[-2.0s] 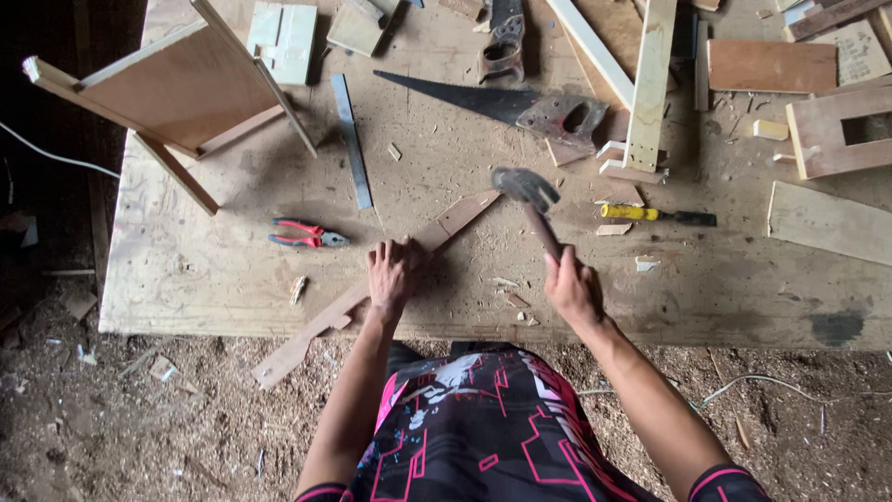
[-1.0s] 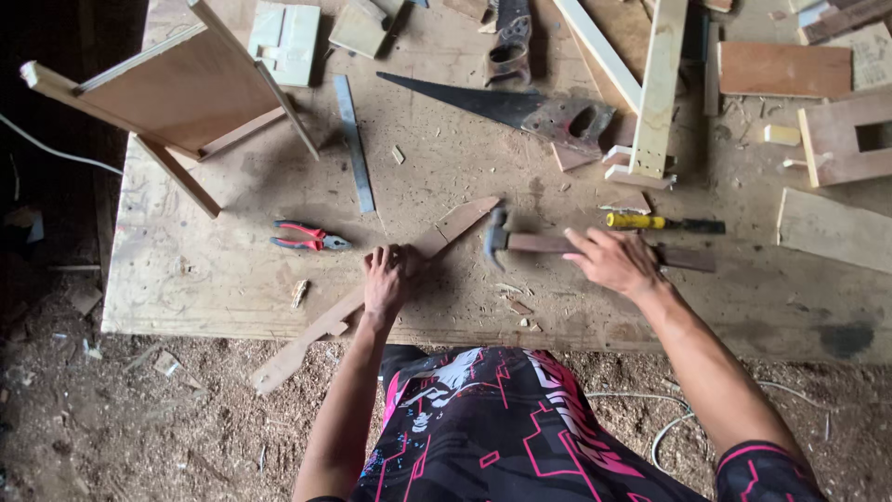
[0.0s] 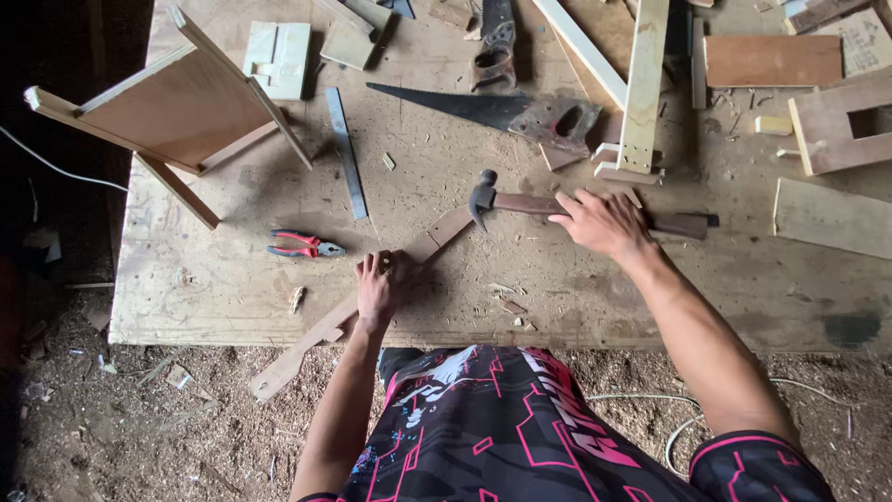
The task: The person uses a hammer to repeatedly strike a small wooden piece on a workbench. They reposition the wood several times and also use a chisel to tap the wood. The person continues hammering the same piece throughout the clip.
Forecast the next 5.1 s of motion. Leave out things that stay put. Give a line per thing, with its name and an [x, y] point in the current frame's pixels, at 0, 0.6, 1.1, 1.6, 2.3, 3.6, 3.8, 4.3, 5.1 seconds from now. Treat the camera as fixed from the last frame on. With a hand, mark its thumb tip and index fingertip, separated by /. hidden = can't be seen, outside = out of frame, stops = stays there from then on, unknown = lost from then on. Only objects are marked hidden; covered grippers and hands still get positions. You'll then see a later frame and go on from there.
claw hammer with wooden handle: [571, 209] [529, 255] [527, 242] [513, 235] [513, 241] [521, 258] [516, 244] [530, 236] [534, 267]
left hand: [409, 272]/[396, 249] [412, 271]/[392, 246] [403, 269]/[393, 244] [412, 270]/[394, 246] [412, 267]/[393, 243] [407, 264]/[397, 257] [411, 263]/[401, 255] [410, 275]/[417, 241] [419, 267]/[412, 239]
right hand: [551, 219]/[558, 193] [535, 268]/[541, 254] [536, 263]/[544, 249] [520, 251]/[524, 250] [513, 255]/[528, 249] [522, 268]/[531, 263] [519, 257]/[528, 255] [534, 255]/[542, 265] [537, 278]/[539, 271]

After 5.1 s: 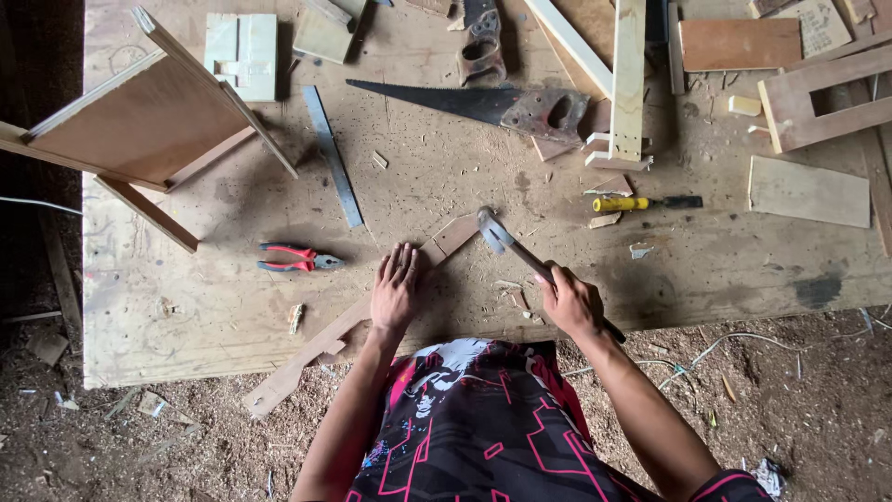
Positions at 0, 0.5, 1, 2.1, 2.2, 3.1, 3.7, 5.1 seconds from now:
claw hammer with wooden handle: [537, 265] [528, 267] [525, 264] [562, 271] [565, 269] [555, 267] [564, 301] [548, 288]
long notched wooden strip with pointed tip: [367, 307] [369, 306] [366, 308] [366, 306] [367, 302] [368, 295] [402, 296] [353, 315]
left hand: [423, 274]/[413, 246] [428, 274]/[414, 247] [427, 275]/[413, 248] [429, 274]/[411, 249] [430, 275]/[409, 250] [474, 273]/[464, 252] [599, 143]/[594, 134] [464, 262]/[464, 257]
right hand: [541, 276]/[541, 268] [530, 280]/[543, 274] [531, 281]/[544, 270] [561, 272]/[559, 284] [563, 273]/[563, 288] [564, 275]/[576, 270] [563, 313]/[573, 297] [540, 300]/[547, 289]

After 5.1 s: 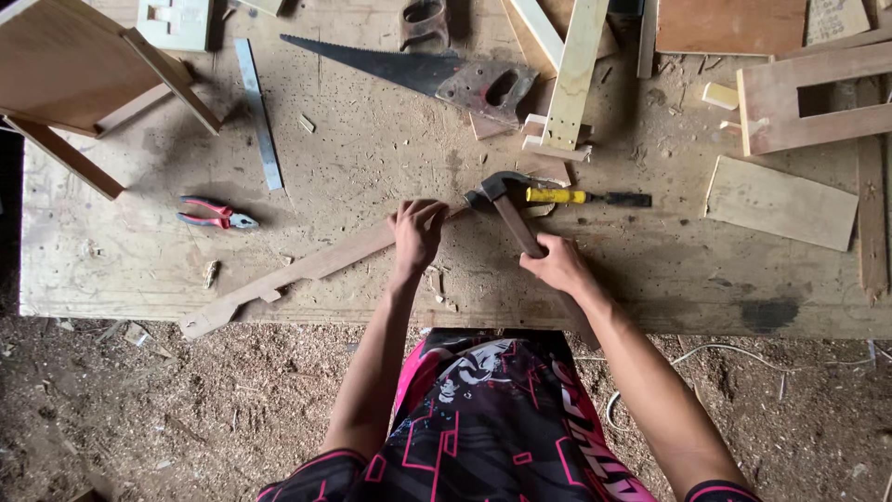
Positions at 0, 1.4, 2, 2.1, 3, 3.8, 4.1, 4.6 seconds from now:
claw hammer with wooden handle: [531, 245] [520, 259] [521, 255] [519, 255] [521, 248] [509, 250] [514, 234] [571, 242]
long notched wooden strip with pointed tip: [328, 261] [322, 270] [321, 273] [322, 274] [310, 276] stops
left hand: [446, 214]/[446, 208] [456, 223]/[462, 206] [461, 218]/[463, 209] [461, 219]/[464, 212] [390, 254]/[363, 225] [391, 250]/[363, 225] stops
right hand: [522, 257]/[531, 246] [519, 269]/[530, 263] [523, 270]/[530, 267] [521, 273]/[528, 266] [518, 269]/[528, 263] [511, 275]/[520, 270] [518, 263]/[523, 267] [526, 265]/[534, 262]

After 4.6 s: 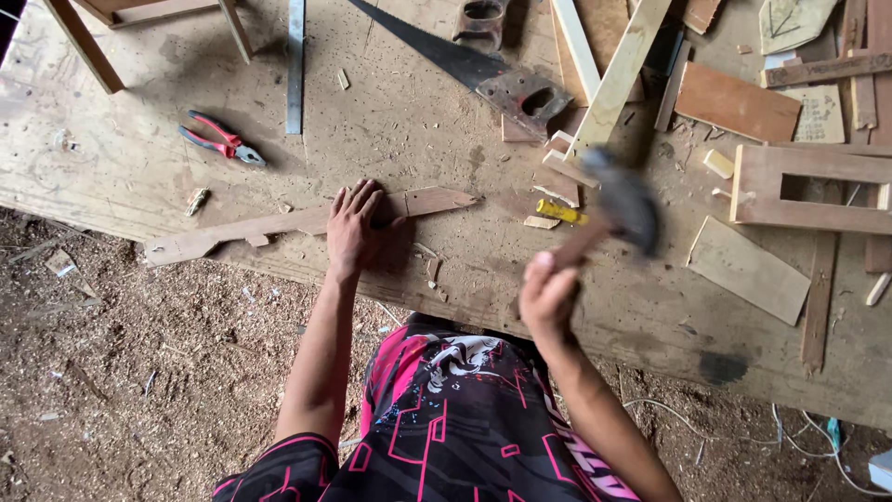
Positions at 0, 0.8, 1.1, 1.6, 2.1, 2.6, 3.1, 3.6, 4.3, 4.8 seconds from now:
claw hammer with wooden handle: [588, 240] [713, 249] [511, 251] [595, 206] [536, 251] [526, 240] [605, 224] [489, 245] [544, 239] [518, 264]
long notched wooden strip with pointed tip: [309, 220] [308, 221] [307, 219] [306, 224] [308, 223] [309, 220] [308, 221] [312, 221] [308, 222] [315, 245]
right hand: [542, 253]/[548, 253] [602, 265]/[610, 252] [508, 277]/[516, 275] [565, 261]/[568, 262] [522, 284]/[531, 280] [525, 284]/[527, 286] [563, 270]/[563, 263] [501, 273]/[506, 279] [535, 268]/[538, 271] [521, 283]/[522, 297]

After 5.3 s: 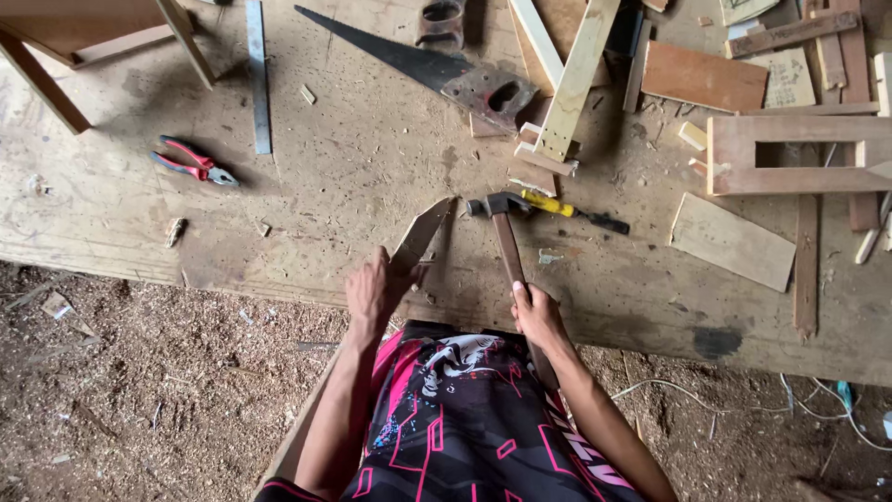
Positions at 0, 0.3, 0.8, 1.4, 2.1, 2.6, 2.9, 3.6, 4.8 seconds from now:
claw hammer with wooden handle: [514, 272] [514, 274] [517, 278] [570, 219] [451, 177] [403, 169] [431, 163] [438, 155] [428, 144]
long notched wooden strip with pointed tip: [355, 335] [382, 313] [357, 295] [304, 230] [304, 239] [300, 242] [300, 242] [302, 242] [298, 251]
left hand: [421, 271]/[383, 265] [427, 270]/[399, 279] [409, 273]/[393, 277] [382, 225]/[362, 193] [379, 233]/[362, 203] [384, 237]/[366, 204] [384, 237]/[369, 205] [382, 235]/[367, 206] [378, 229]/[358, 205]
right hand: [516, 287]/[512, 301] [516, 289]/[513, 302] [512, 304]/[514, 297] [594, 213]/[596, 195] [379, 115]/[393, 122] [318, 119]/[343, 134] [358, 77]/[373, 92] [382, 78]/[395, 94] [372, 47]/[388, 78]

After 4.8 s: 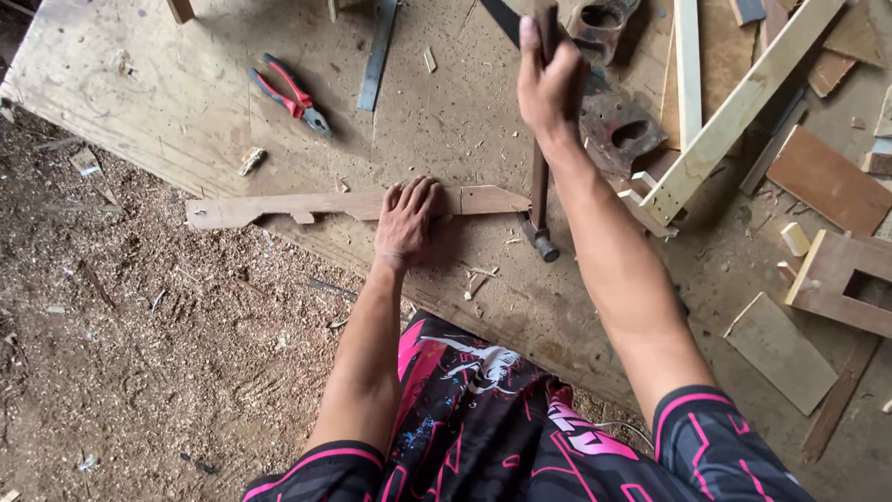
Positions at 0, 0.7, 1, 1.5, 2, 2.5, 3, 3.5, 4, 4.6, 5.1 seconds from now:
claw hammer with wooden handle: [542, 153] [586, 245] [569, 323] [560, 356] [595, 365] [573, 341] [537, 332] [557, 340] [582, 355] [652, 351] [669, 315]
long notched wooden strip with pointed tip: [358, 205] [356, 192] [350, 200] [347, 186] stops
left hand: [446, 212]/[434, 178] [437, 205]/[429, 167] [437, 203]/[431, 168] [463, 224]/[481, 196] [511, 238]/[524, 231] [493, 241]/[495, 237] [502, 253]/[498, 250] [492, 262]/[486, 252] [536, 264]/[536, 262] [647, 167]/[621, 177] [676, 104]/[641, 98]
right hand: [532, 24]/[529, 62] [607, 211]/[590, 245] [613, 351]/[591, 363] [572, 444]/[564, 431] [631, 433]/[604, 400] [635, 379]/[608, 342] [550, 319]/[532, 307] [567, 316]/[550, 317] [590, 335]/[573, 339] [642, 344]/[637, 352] [661, 324]/[651, 327]

